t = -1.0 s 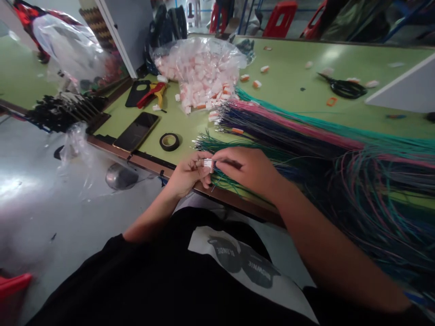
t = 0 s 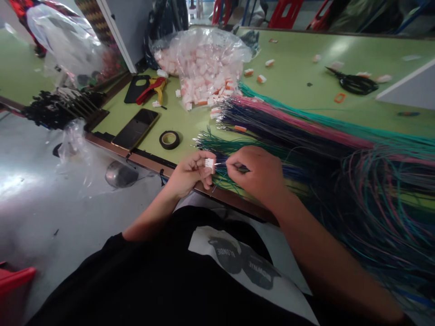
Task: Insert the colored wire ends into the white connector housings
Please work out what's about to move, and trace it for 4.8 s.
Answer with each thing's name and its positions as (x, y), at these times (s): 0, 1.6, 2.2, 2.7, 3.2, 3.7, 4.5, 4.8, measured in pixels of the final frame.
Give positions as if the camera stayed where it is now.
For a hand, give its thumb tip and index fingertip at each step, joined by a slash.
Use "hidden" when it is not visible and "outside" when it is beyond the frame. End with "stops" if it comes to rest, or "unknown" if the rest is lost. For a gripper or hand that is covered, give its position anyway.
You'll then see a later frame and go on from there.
dark wire: hidden (278, 123) (265, 134) (249, 147) (222, 161) (223, 164) (221, 167) (220, 170)
right hand: (234, 161)/(230, 169) (285, 128)/(280, 131) unknown

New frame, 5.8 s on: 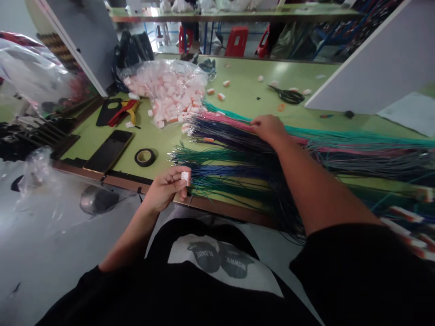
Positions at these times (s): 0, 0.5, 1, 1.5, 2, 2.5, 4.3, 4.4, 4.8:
white connector housing: (186, 177) (186, 178) (186, 178) (189, 170) (191, 171) (191, 172) (197, 179) stops
pink wire: hidden (249, 123) (236, 135) (216, 152) (200, 166) (200, 169) (226, 174) stops
teal wire: hidden hidden hidden hidden hidden hidden hidden (260, 120) (272, 111)
left hand: (190, 181)/(188, 175) (191, 181)/(189, 174) (192, 181)/(190, 174) (194, 173)/(193, 164) (195, 175)/(194, 166) (195, 175)/(195, 166) (204, 183)/(201, 176) stops

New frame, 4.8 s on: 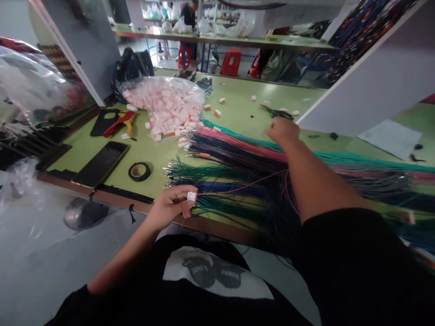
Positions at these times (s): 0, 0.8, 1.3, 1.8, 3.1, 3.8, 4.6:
white connector housing: (192, 197) (189, 191) (190, 193) (190, 193) (190, 195) (189, 190) (233, 142)
pink wire: (217, 193) (214, 188) (202, 191) (200, 192) hidden (202, 189) hidden
teal wire: (264, 129) (255, 143) (201, 183) (201, 188) (197, 192) (201, 184) hidden
left hand: (198, 202)/(197, 193) (196, 197)/(194, 186) (197, 199)/(194, 189) (197, 197)/(194, 190) (198, 200)/(195, 190) (198, 196)/(195, 185) (244, 167)/(246, 176)
right hand: (267, 126)/(264, 128) (261, 142)/(254, 145) (209, 189)/(201, 182) (207, 186)/(204, 191) (198, 187)/(197, 193) (206, 180)/(204, 181) (232, 168)/(231, 182)

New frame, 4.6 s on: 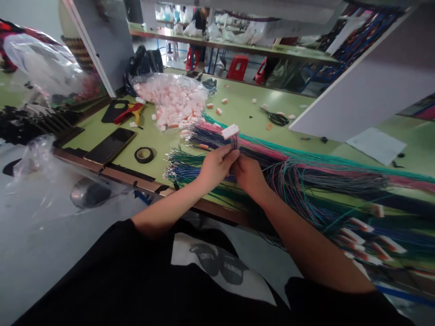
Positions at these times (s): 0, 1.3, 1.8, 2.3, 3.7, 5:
white connector housing: (230, 131) hidden (235, 135) (228, 131) (249, 138) (266, 150)
black tape roll: (143, 155) (143, 155) (167, 157) (205, 162) (250, 173) (251, 169)
left hand: (238, 153)/(239, 160) (242, 156)/(241, 159) (231, 150)/(228, 150) (230, 150)/(233, 158) (237, 156)/(234, 155) (248, 157)/(240, 161)
right hand: (228, 155)/(226, 168) (244, 125)/(245, 118) (136, 158)/(144, 158) (209, 171)/(208, 170) (252, 160)/(249, 165) (246, 169)/(246, 169)

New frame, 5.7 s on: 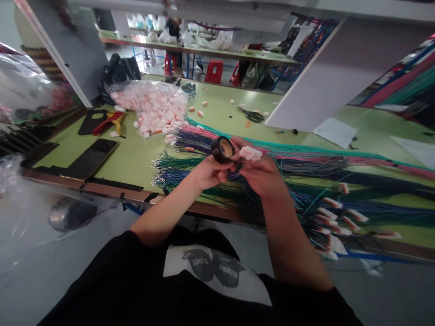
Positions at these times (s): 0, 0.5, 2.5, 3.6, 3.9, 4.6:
white connector housing: (250, 154) (241, 153) hidden hidden hidden hidden
black tape roll: (222, 149) hidden hidden hidden (130, 157) (130, 157)
left hand: (239, 165)/(233, 162) (235, 166)/(234, 163) (270, 224)/(278, 207) (170, 138)/(173, 132) (161, 138)/(167, 132) (141, 158)/(136, 157)
right hand: (233, 165)/(230, 161) (234, 157)/(231, 148) unknown

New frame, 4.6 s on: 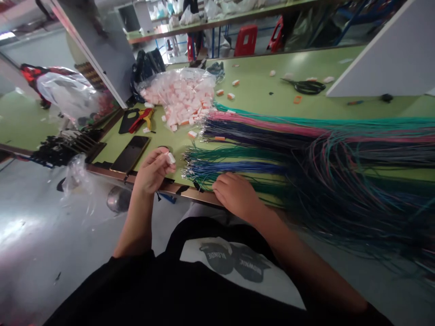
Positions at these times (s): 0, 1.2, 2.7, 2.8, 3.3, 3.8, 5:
white connector housing: (170, 158) (174, 177) (184, 171) (191, 173) (194, 175) (195, 176) (197, 182)
dark green wire: hidden (262, 151) (285, 157) (237, 169) (206, 183) (208, 184) (207, 190)
left hand: (171, 154)/(166, 153) (183, 180)/(173, 174) (185, 172)/(182, 165) (192, 176)/(191, 167) (196, 180)/(197, 167) (198, 181)/(198, 169) (202, 188)/(199, 176)
right hand: (219, 188)/(218, 194) (260, 154)/(262, 154) (291, 156)/(276, 160) (244, 176)/(237, 168) (212, 184)/(205, 187) (216, 184)/(215, 195) (215, 190)/(215, 202)

